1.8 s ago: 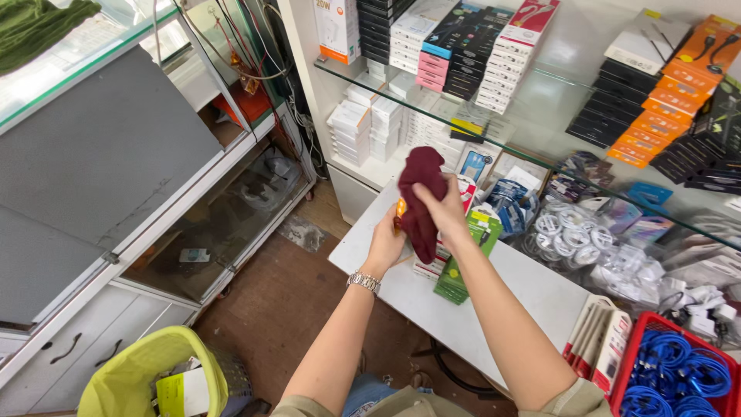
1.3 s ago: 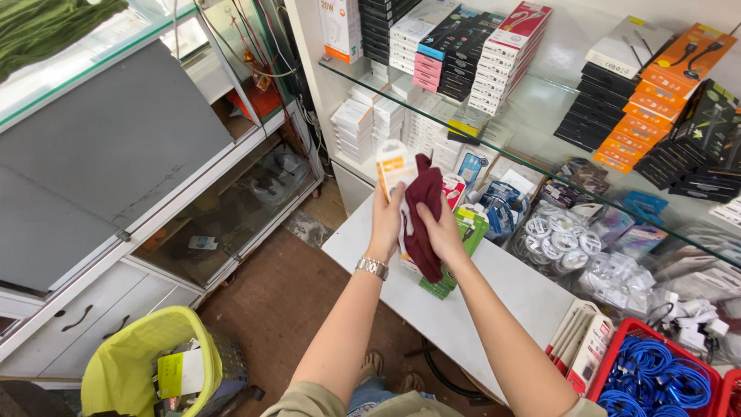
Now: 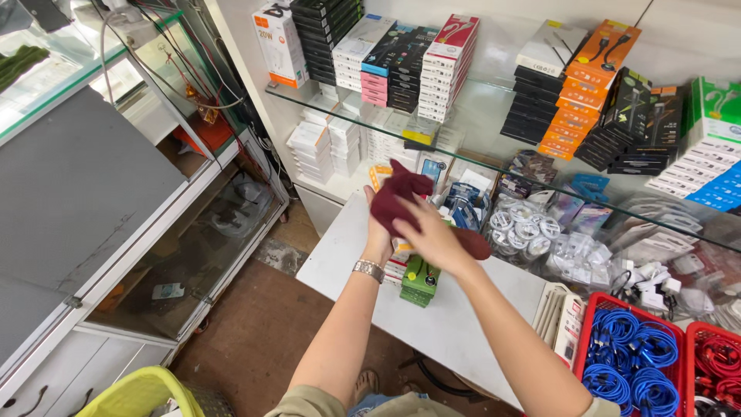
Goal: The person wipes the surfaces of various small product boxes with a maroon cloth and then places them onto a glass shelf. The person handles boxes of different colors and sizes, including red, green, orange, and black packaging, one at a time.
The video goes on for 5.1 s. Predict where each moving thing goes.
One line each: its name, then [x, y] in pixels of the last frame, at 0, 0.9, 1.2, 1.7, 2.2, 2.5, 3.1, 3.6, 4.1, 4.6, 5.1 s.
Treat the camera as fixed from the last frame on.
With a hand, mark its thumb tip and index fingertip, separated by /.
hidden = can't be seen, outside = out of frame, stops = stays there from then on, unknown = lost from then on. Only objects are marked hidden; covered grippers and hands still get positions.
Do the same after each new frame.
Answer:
maroon cloth: [401, 203] [429, 230] [416, 229] [422, 248] [422, 248] [422, 248] [411, 244] [417, 212] [473, 217] [477, 219] [454, 228]
white and orange box: [386, 197] [394, 202] [359, 195] [446, 154] [460, 110] stops
red and white cable box: [409, 204] [409, 204] [409, 204] [409, 204] [409, 204] [409, 204] [405, 202] [409, 200] [449, 208] [455, 214] [437, 187]
left hand: [365, 188]/[394, 179] [388, 178]/[388, 178] [344, 184]/[341, 174] [427, 148]/[418, 130] [435, 148]/[441, 127] [439, 137]/[443, 121] [408, 215]/[389, 209] [402, 187]/[411, 188] [456, 217]/[458, 201] [464, 221]/[466, 206] [426, 162]/[447, 161]
right hand: [400, 223]/[403, 196] [421, 215]/[421, 197] [408, 251]/[421, 213] [449, 174]/[458, 160] [453, 146]/[462, 125] [452, 135]/[464, 112] [401, 249]/[413, 198] [413, 222]/[426, 191] [480, 189]/[492, 172] [491, 192]/[501, 179] [460, 217]/[469, 199]

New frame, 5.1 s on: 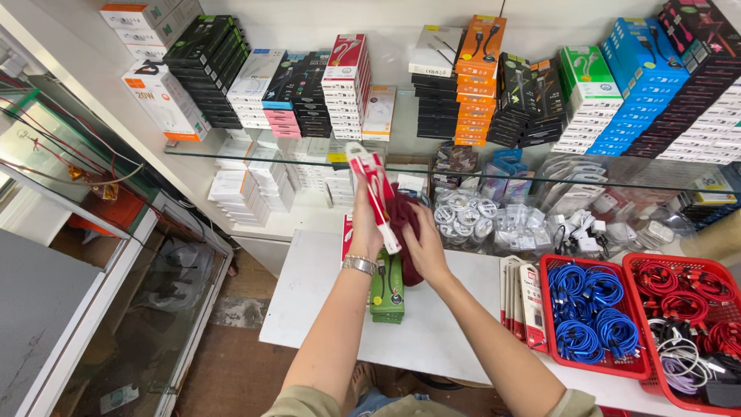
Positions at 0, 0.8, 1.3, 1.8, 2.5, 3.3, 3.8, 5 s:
maroon cloth: [405, 229] [395, 212] [427, 200] [427, 248] [438, 288] [438, 288] [438, 288] [446, 230]
red and white cable box: [376, 199] [376, 187] [407, 214] [360, 185] [384, 139] [377, 94] [380, 101] [380, 101]
left hand: [359, 176]/[379, 168] [355, 183]/[394, 176] [413, 189]/[411, 188] [336, 171]/[347, 169] [365, 125]/[350, 115] [369, 137]/[369, 117] [367, 163]/[366, 156] [356, 199]/[359, 199]
right hand: [407, 221]/[411, 200] [397, 210]/[397, 185] [423, 174]/[423, 166] [431, 222]/[436, 211] [390, 160]/[402, 136] [381, 125]/[387, 103] [385, 144]/[388, 128] [448, 227]/[464, 208]

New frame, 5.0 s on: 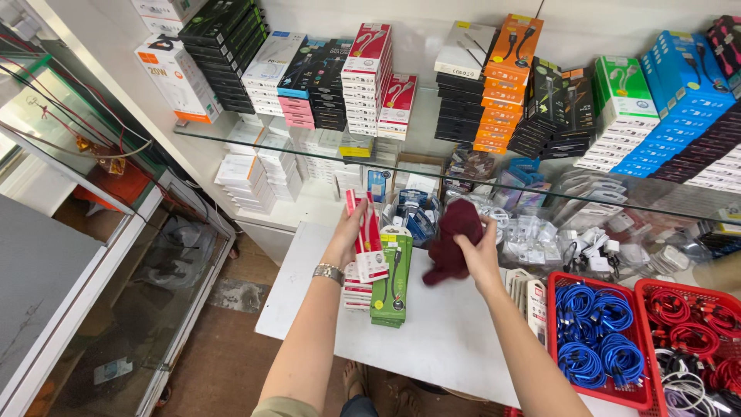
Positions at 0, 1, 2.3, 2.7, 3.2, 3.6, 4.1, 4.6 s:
maroon cloth: [454, 240] [449, 228] [447, 238] [454, 230] [432, 201] [432, 233] [412, 240] [447, 202]
red and white cable box: [367, 235] [427, 219] [384, 235] [391, 231] [416, 229] [394, 206] [371, 194] [421, 227]
left hand: [364, 201]/[367, 201] [430, 214]/[435, 206] [425, 231]/[427, 214] [427, 244]/[409, 203] [412, 189]/[433, 196] [381, 175]/[402, 172] [342, 175]/[366, 170] [414, 196]/[420, 192]
right hand: [458, 237]/[475, 219] [465, 190]/[466, 175] [451, 209]/[458, 199] [461, 199]/[476, 192] [426, 194]/[443, 175] [428, 215]/[438, 199] [405, 250]/[412, 222] [441, 164]/[445, 153]

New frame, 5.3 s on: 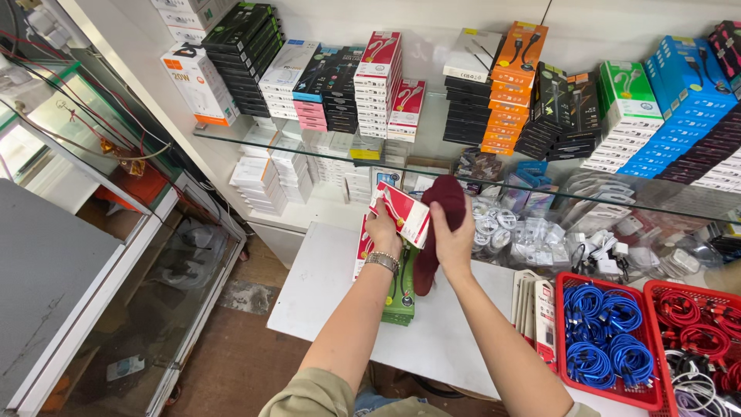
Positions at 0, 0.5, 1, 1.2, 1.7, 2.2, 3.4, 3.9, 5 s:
maroon cloth: [440, 220] [445, 295] [445, 295] [445, 295] [445, 295] [445, 295] [426, 193] [420, 194] [389, 227]
red and white cable box: [401, 213] [401, 216] [407, 112] [407, 89] stops
red and white cable box: [364, 247] [364, 247] [364, 247] [364, 247] [364, 247] [376, 244] [380, 218] [375, 201] [327, 185]
left hand: [377, 198]/[387, 201] [389, 194]/[378, 182] [388, 136]/[386, 124] [390, 140]/[390, 113] [383, 154]/[380, 136] [382, 242]/[357, 236] [370, 203]/[386, 206] [371, 216]/[374, 200] [306, 174]/[306, 174]
right hand: [433, 205]/[446, 192] [436, 232]/[437, 230] [411, 126]/[426, 110] [405, 125]/[416, 101] [406, 133]/[416, 114] [433, 235]/[441, 220] [423, 177]/[436, 160] [415, 176]/[420, 163] [385, 219]/[392, 200]

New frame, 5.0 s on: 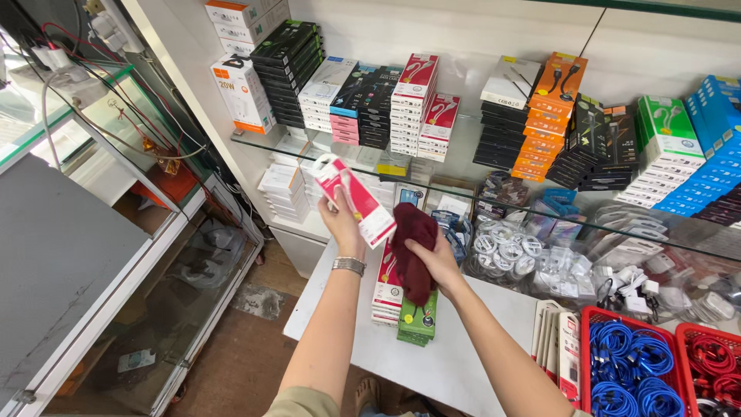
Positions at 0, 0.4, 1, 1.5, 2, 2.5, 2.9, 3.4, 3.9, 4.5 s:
maroon cloth: [413, 247] [416, 221] [407, 228] [437, 229] [439, 165] [443, 145] [431, 185] [418, 239] [452, 233] [460, 233]
red and white cable box: [354, 202] [402, 214] [375, 192] [394, 192] [431, 137] [439, 111] stops
red and white cable box: [388, 276] [388, 276] [388, 276] [388, 276] [388, 276] [388, 276] [388, 276] [388, 257] [399, 257] [409, 243]
left hand: [337, 190]/[336, 189] [395, 205]/[402, 201] [371, 188]/[369, 181] [384, 186]/[398, 187] [414, 158]/[409, 140] [414, 148]/[419, 130] [398, 231]/[377, 229] [384, 233]/[382, 233] [400, 241]/[402, 233] [408, 249]/[407, 234]
right hand: [410, 239]/[417, 221] [413, 209]/[418, 194] [398, 216]/[408, 197] [431, 216]/[441, 200] [440, 150]/[461, 140] [444, 138]/[468, 132] [436, 182]/[455, 170] [414, 229]/[427, 217] [448, 209]/[462, 199] [451, 217]/[463, 203]

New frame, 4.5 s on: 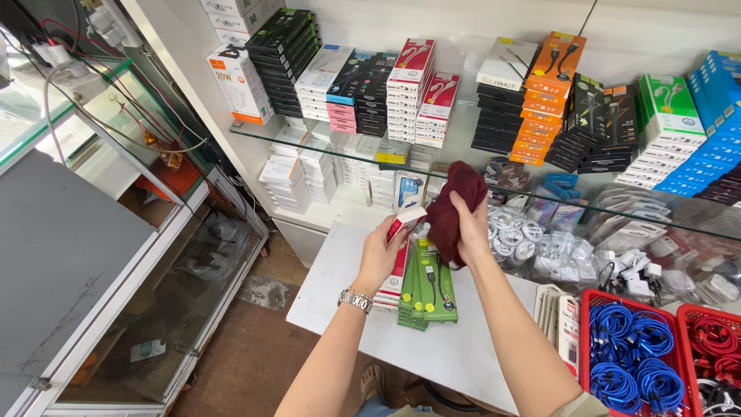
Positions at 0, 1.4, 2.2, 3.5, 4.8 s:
maroon cloth: [454, 211] [440, 217] [455, 172] [440, 203] [423, 195]
red and white cable box: [405, 222] [410, 228] [438, 130] [437, 90] [437, 90]
red and white cable box: [394, 272] [394, 272] [394, 272] [390, 254] [393, 235]
left hand: [404, 229]/[403, 214] [388, 201]/[387, 198] [416, 155]/[404, 139] [398, 238]/[379, 240] [393, 211]/[389, 195]
right hand: [446, 196]/[458, 182] [452, 201]/[428, 203] [444, 151]/[462, 138] [437, 191]/[447, 180] [416, 181]/[422, 170]

